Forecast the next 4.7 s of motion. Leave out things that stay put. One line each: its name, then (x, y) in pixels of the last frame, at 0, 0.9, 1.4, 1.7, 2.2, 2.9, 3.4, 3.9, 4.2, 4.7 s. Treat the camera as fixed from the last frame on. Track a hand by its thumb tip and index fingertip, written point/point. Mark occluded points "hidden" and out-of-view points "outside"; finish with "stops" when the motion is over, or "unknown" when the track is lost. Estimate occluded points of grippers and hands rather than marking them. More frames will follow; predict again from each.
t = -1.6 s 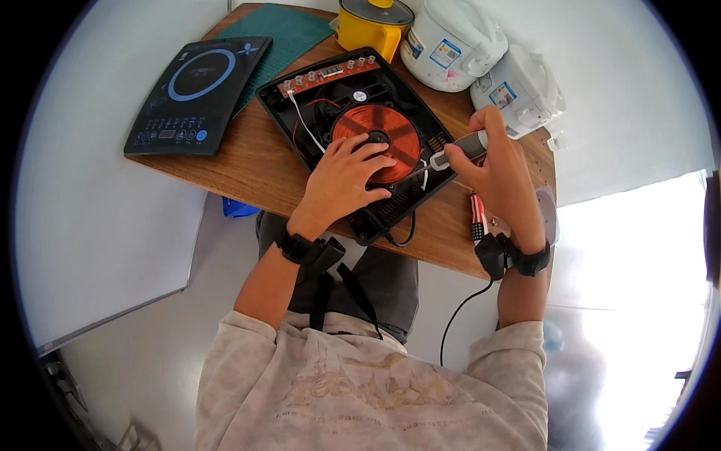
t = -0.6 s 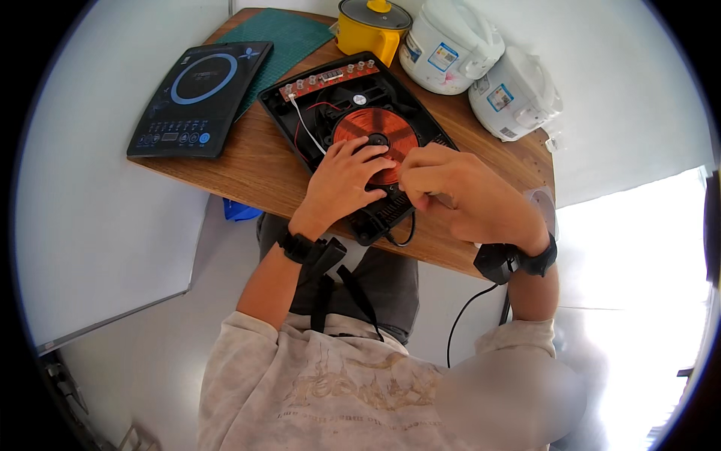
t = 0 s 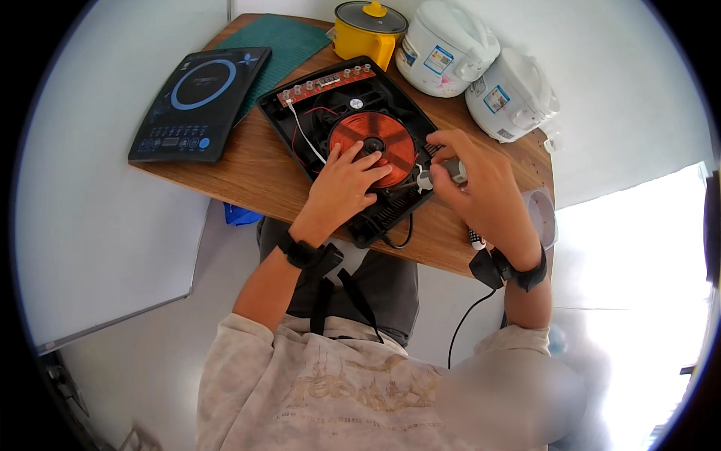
gray and white handled screwdriver: (427, 179) (454, 208) (451, 211) (450, 214) (447, 205) (423, 161) (449, 199) (451, 205) (448, 203) (448, 190)
right hand: (435, 170)/(436, 145) (456, 209)/(462, 212) (452, 210)/(460, 217) (450, 212)/(456, 217) (447, 206)/(456, 208) (434, 156)/(425, 152) (450, 201)/(454, 200) (453, 203)/(458, 205) (451, 202)/(456, 204) (452, 192)/(453, 188)

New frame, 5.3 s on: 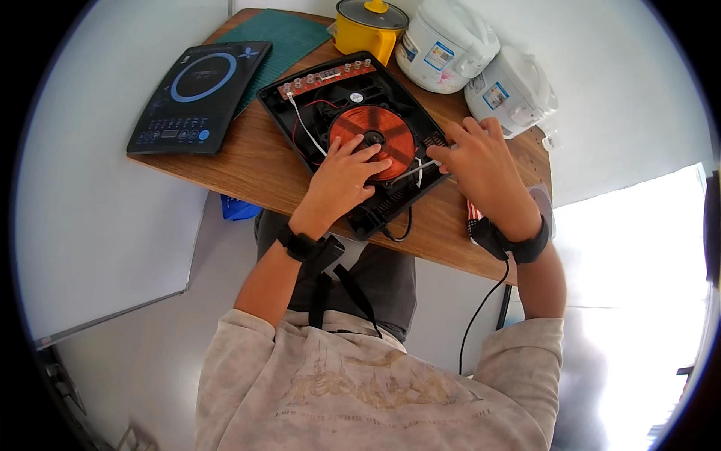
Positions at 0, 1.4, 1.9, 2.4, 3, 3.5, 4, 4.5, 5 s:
gray and white handled screwdriver: (436, 161) (447, 197) (446, 197) (442, 194) (427, 161) (452, 194) (449, 196) (443, 190) (432, 183)
right hand: (448, 161)/(436, 155) (451, 195)/(454, 194) (449, 195)/(451, 194) (445, 195)/(453, 195) (445, 159)/(430, 153) (454, 194)/(455, 190) (450, 197)/(451, 191) (447, 192)/(448, 188) (441, 184)/(430, 176)

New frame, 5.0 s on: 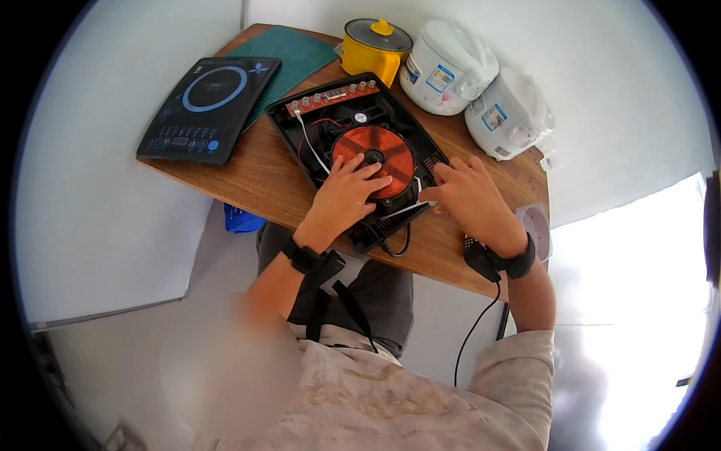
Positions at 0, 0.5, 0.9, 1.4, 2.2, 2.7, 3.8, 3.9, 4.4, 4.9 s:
gray and white handled screwdriver: (429, 202) (445, 209) (442, 210) (443, 213) (434, 197) (452, 215) (441, 221) (439, 223) (422, 223) (435, 195)
right hand: (439, 203)/(427, 195) (448, 205)/(444, 202) (445, 206)/(441, 204) (447, 209)/(442, 208) (452, 206)/(441, 199) (456, 217)/(447, 203) (446, 226)/(442, 214) (445, 227)/(437, 213) (433, 238)/(425, 225) (462, 205)/(437, 193)

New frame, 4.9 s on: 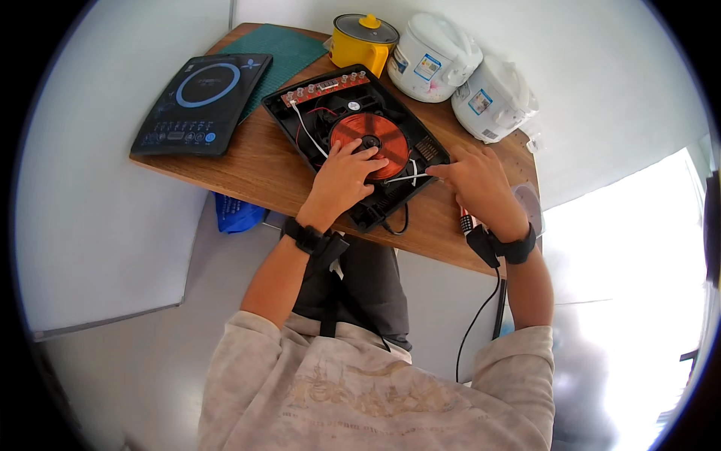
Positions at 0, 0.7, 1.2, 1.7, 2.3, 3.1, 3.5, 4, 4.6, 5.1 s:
gray and white handled screwdriver: (431, 174) (429, 182) (432, 187) (448, 198) (445, 195) (446, 192) (447, 183) (444, 172) (425, 153) (448, 198)
right hand: (458, 182)/(434, 172) (463, 196)/(435, 179) (457, 200)/(437, 184) (451, 200)/(451, 195) (451, 199)/(449, 188) (451, 196)/(449, 185) (452, 187)/(449, 179) (452, 177)/(446, 164) (442, 145)/(426, 146) (454, 201)/(452, 189)

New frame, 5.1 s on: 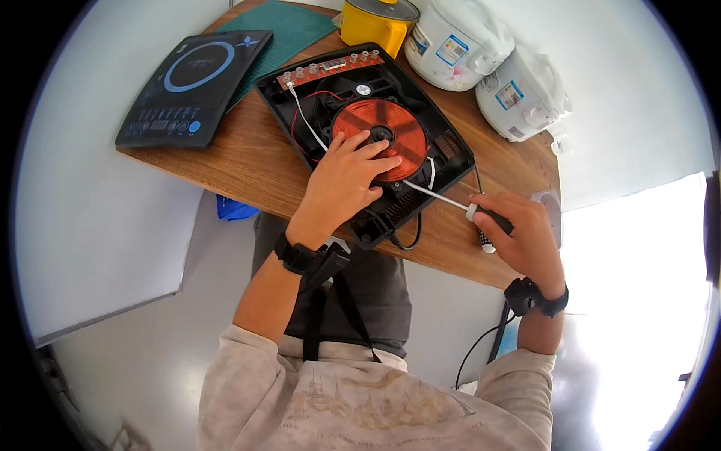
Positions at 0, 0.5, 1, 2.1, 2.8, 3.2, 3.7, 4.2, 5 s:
gray and white handled screwdriver: (471, 211) (463, 217) (457, 225) (455, 228) (449, 224) (464, 200) (456, 161) (470, 196) (474, 179)
right hand: (478, 216)/(476, 200) (471, 219)/(468, 210) (466, 223)/(460, 217) (466, 228)/(461, 223) (455, 226)/(459, 225) (471, 211)/(464, 199) (483, 166)/(457, 160) (482, 204)/(479, 177) (503, 169)/(510, 166)

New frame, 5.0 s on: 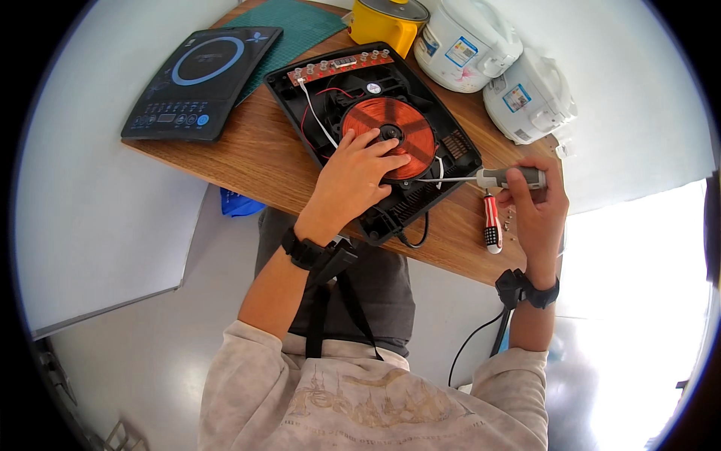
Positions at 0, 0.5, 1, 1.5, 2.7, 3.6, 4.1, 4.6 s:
gray and white handled screwdriver: (481, 178) (477, 174) (475, 174) (471, 159) (450, 140) (438, 143) (430, 146) (428, 158)
right hand: (509, 169)/(516, 167) (504, 163)/(510, 161) (503, 163)/(507, 158) (493, 143)/(504, 128) (451, 114)/(468, 94) (439, 116)/(469, 86) (439, 127)/(446, 89) (440, 139)/(451, 108)

